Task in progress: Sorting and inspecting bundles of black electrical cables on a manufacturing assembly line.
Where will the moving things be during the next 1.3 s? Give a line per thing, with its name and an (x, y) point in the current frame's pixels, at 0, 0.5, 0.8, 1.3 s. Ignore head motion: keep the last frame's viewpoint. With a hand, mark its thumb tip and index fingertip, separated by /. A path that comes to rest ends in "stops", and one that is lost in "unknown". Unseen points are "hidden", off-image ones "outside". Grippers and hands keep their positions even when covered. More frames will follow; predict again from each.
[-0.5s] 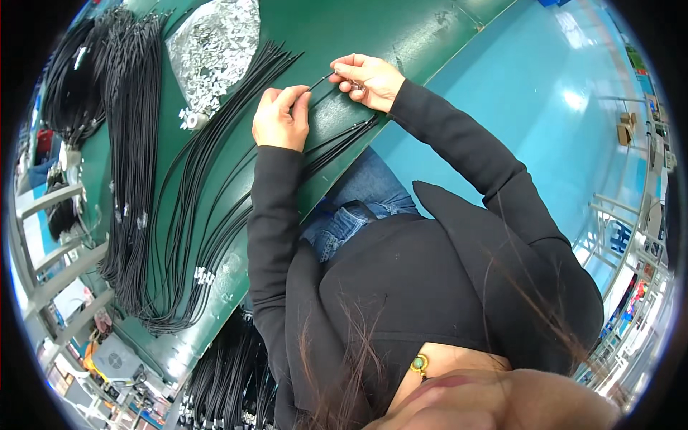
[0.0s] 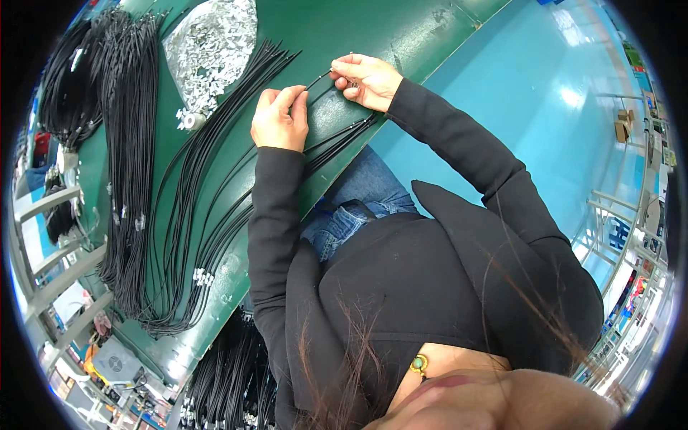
left hand: (303, 94)/(301, 88) (320, 92)/(315, 89) (319, 81)/(313, 79) (310, 91)/(309, 87)
right hand: (335, 64)/(334, 65) (324, 77)/(324, 79) (338, 66)/(331, 71) (337, 62)/(329, 66)

